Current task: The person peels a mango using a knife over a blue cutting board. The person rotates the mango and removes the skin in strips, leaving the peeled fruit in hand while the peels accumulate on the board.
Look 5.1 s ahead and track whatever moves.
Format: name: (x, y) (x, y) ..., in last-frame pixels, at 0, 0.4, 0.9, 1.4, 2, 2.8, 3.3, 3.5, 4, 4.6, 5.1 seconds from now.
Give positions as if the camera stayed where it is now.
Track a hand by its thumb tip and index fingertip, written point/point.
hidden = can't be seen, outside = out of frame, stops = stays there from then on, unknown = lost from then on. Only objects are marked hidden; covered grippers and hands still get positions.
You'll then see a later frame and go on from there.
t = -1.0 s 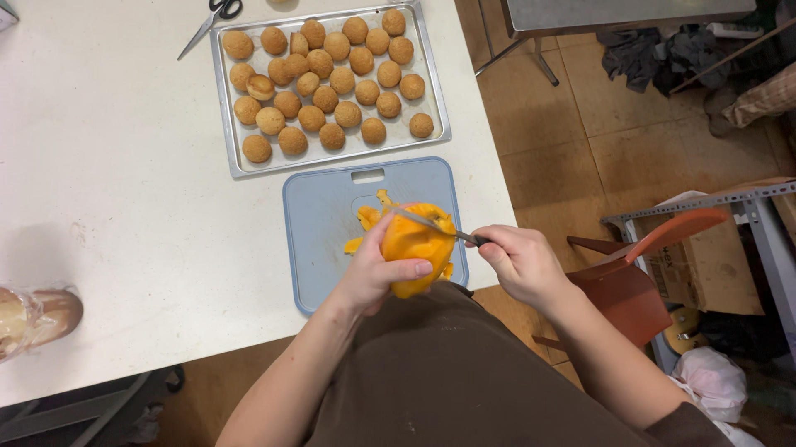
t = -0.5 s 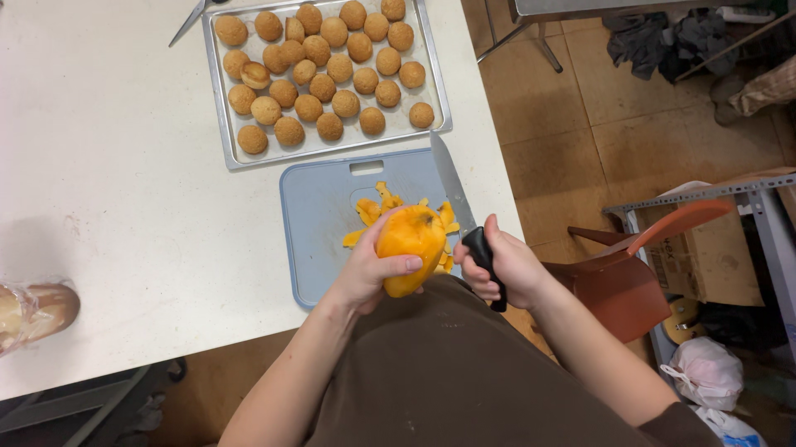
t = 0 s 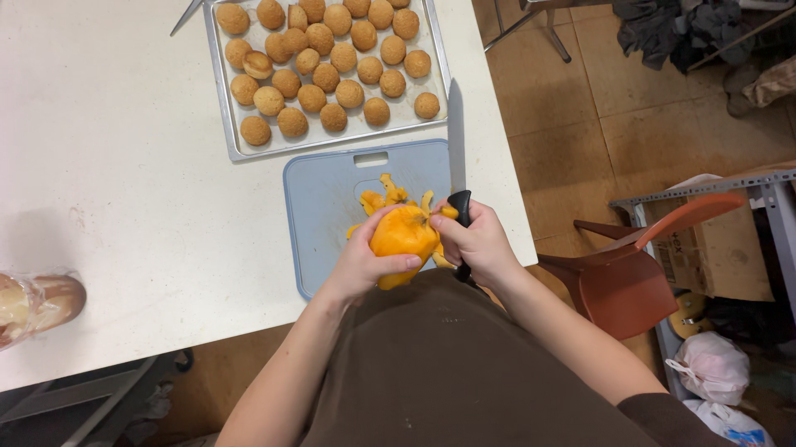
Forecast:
mango: (403, 245) (388, 241) (396, 240) (390, 241) (396, 240) (400, 245) (416, 252) (411, 248) (356, 235) (354, 236) (347, 236)
black-handled knife: (458, 184) (458, 204) (454, 193) (437, 214) (444, 243) (440, 241) (462, 200) (462, 206) (491, 157) (473, 152) (468, 152)
small piece of mango peel: hidden hidden hidden hidden hidden (423, 232) (466, 185) (468, 162) (468, 162) (471, 168) (465, 170)
left hand: (416, 263)/(411, 212) (400, 248)/(397, 207) (394, 242)/(407, 210) (385, 247)/(403, 210) (407, 262)/(400, 202) (410, 267)/(409, 209) (424, 283)/(423, 217) (422, 274)/(418, 214) (367, 245)/(356, 202) (364, 244)/(354, 206) (357, 242)/(348, 207)
right hand: (436, 217)/(436, 217) (443, 219)/(441, 224) (437, 224)/(431, 206) (427, 230)/(432, 213) (458, 254)/(462, 245) (451, 258)/(466, 249) (477, 224)/(469, 239) (485, 221)/(472, 249) (479, 174)/(485, 169) (469, 178)/(479, 165) (463, 182)/(476, 177)

